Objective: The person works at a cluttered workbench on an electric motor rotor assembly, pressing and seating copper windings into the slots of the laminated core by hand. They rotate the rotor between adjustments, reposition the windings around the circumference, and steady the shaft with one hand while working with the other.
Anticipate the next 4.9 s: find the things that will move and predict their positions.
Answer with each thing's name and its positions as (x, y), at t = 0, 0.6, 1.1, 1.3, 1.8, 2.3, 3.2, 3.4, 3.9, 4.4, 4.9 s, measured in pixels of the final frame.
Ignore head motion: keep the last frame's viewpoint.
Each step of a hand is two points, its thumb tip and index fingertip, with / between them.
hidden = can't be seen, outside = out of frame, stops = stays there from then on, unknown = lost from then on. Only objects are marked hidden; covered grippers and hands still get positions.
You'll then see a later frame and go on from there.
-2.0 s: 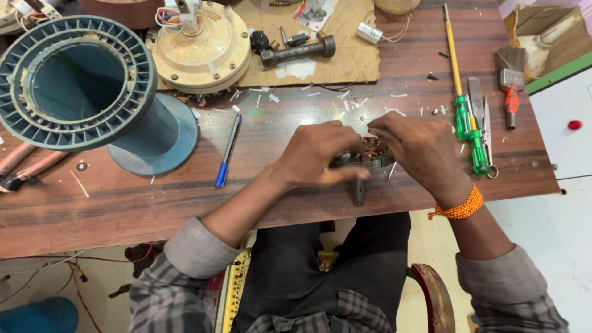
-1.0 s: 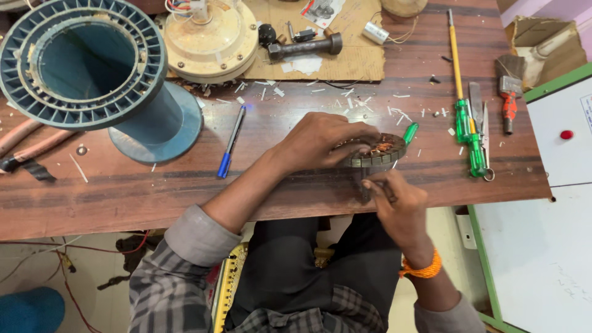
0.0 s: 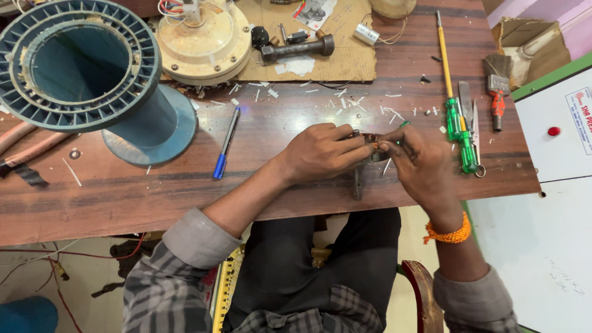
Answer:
motor rotor with copper windings and shaft: (368, 150) (358, 151) (353, 150) (348, 147) (353, 149) (359, 152) (360, 151) (361, 151) (369, 152) (359, 149) (361, 151)
left hand: (356, 159)/(369, 148) (353, 172)/(361, 139) (351, 146)/(356, 135) (339, 141)/(348, 131) (353, 141)/(373, 111) (350, 148)/(356, 130) (348, 150)/(357, 132) (346, 148)/(355, 133) (354, 177)/(373, 144) (336, 170)/(356, 142) (347, 169)/(354, 147)
right hand: (381, 142)/(388, 140) (366, 112)/(376, 109) (363, 124)/(378, 121) (362, 163)/(374, 157) (368, 151)/(377, 149) (367, 191)/(388, 174) (364, 197)/(356, 197) (370, 198)/(359, 201) (381, 215)/(380, 207) (333, 174)/(343, 171) (378, 188)/(374, 187)

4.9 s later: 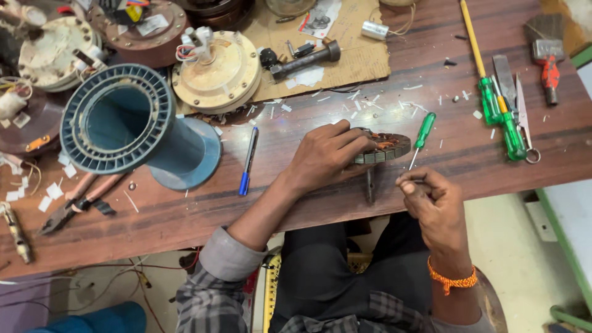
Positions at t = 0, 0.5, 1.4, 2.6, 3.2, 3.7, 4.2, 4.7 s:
left hand: (367, 168)/(369, 146) (369, 166)/(365, 146) (385, 142)/(383, 131) (375, 175)/(368, 142) (379, 166)/(371, 143) (377, 169)/(372, 141) (390, 137)/(395, 122) (379, 144)/(387, 135)
right hand: (403, 183)/(399, 182) (398, 157)/(398, 154) (372, 126)/(392, 122) (376, 178)/(377, 173) (430, 174)/(431, 170) (389, 110)/(394, 106) (378, 110)/(388, 103) (395, 163)/(409, 159)

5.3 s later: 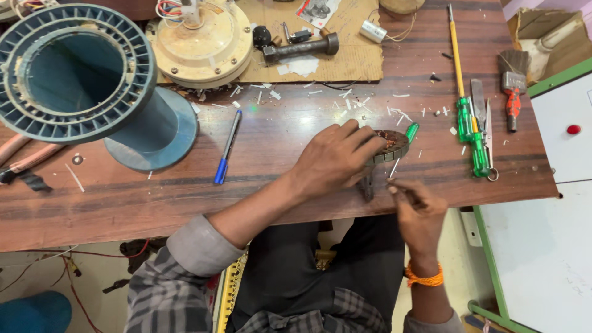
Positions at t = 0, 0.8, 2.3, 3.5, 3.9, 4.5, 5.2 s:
motor rotor with copper windings and shaft: (383, 148) (381, 150) (377, 150) (371, 149) (367, 150) (379, 147) (381, 149)
left hand: (366, 169)/(382, 141) (358, 164)/(377, 144) (358, 170)/(379, 139) (369, 125)/(341, 77) (367, 140)/(377, 82) (373, 174)/(387, 135) (363, 170)/(377, 139)
right hand: (393, 187)/(392, 181) (389, 124)/(390, 119) (384, 188)/(385, 187) (376, 109)/(394, 110) (376, 137)/(391, 132) (368, 189)/(373, 187) (404, 140)/(406, 141)

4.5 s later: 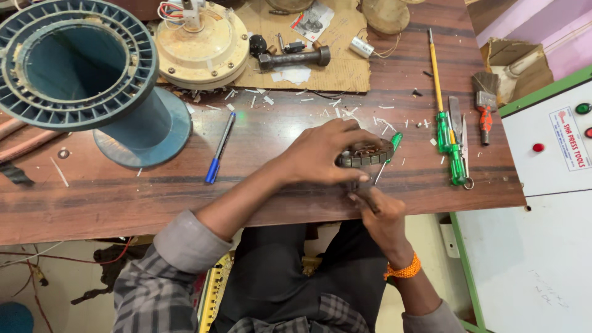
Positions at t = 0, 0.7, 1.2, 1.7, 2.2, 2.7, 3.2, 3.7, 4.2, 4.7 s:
left hand: (359, 179)/(373, 142) (350, 176)/(364, 146) (353, 177)/(360, 146) (353, 177)/(360, 144) (353, 177)/(358, 145) (368, 147)/(371, 143) (351, 151)/(363, 143) (352, 176)/(362, 147) (344, 174)/(353, 151) (347, 172)/(352, 151)
right hand: (354, 195)/(359, 194) (388, 148)/(390, 149) (384, 147)/(388, 146) (378, 141)/(383, 137) (371, 117)/(380, 115) (364, 114)/(373, 111) (360, 174)/(369, 172) (383, 191)/(384, 186) (377, 150)/(380, 152) (371, 136)/(377, 137)

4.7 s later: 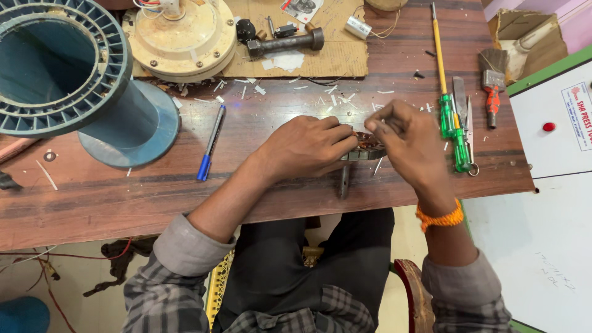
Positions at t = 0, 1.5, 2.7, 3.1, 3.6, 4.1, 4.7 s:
motor rotor with copper windings and shaft: (363, 148) (354, 146) (357, 147) (356, 148) (356, 144) (358, 147) (346, 133)
blue marker cap: (204, 168) (204, 168) (204, 168) (204, 168) (204, 168) (204, 168) (258, 213)
left hand: (344, 163)/(348, 141) (348, 167)/(358, 136) (360, 126)/(337, 94) (355, 138)/(346, 77) (346, 137)/(357, 126) (348, 164)/(372, 139) (252, 103)/(234, 71)
right hand: (369, 124)/(375, 125) (339, 179)/(341, 177) (360, 108)/(368, 104) (361, 115)/(370, 111) (354, 165)/(362, 163) (361, 204)/(364, 203) (394, 246)/(392, 246)

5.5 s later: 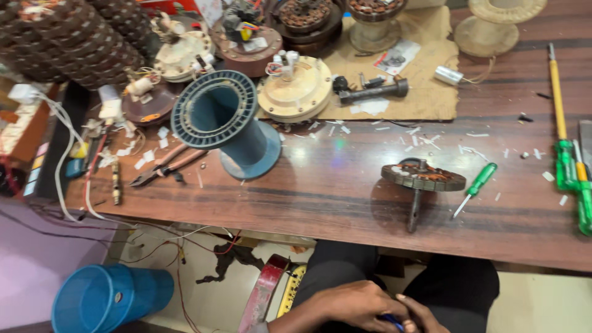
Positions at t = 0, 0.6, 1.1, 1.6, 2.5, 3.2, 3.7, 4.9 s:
motor rotor with copper windings and shaft: (423, 177) (423, 177) (423, 177) (432, 185) (429, 184) (426, 181) stops
black marker pen with blue end: (392, 321) (448, 312) (521, 301) (456, 215) (417, 185) (420, 190) (409, 188) (404, 204)
blue marker cap: (394, 323) hidden hidden (386, 163) (380, 169) (377, 167) (377, 185) hidden
left hand: outside/(400, 323) (344, 323)/(359, 318) (329, 240)/(338, 228) (418, 202)/(429, 172) (423, 201)/(433, 180) (425, 200)/(434, 178) (387, 188)/(398, 149) (384, 183)/(398, 160)
right hand: (398, 307)/(396, 284) (410, 280)/(411, 271) (560, 325)/(548, 311) (458, 226)/(476, 210) (438, 202)/(444, 191) (443, 201)/(446, 189) (459, 218)/(468, 199) (446, 226)/(450, 223)

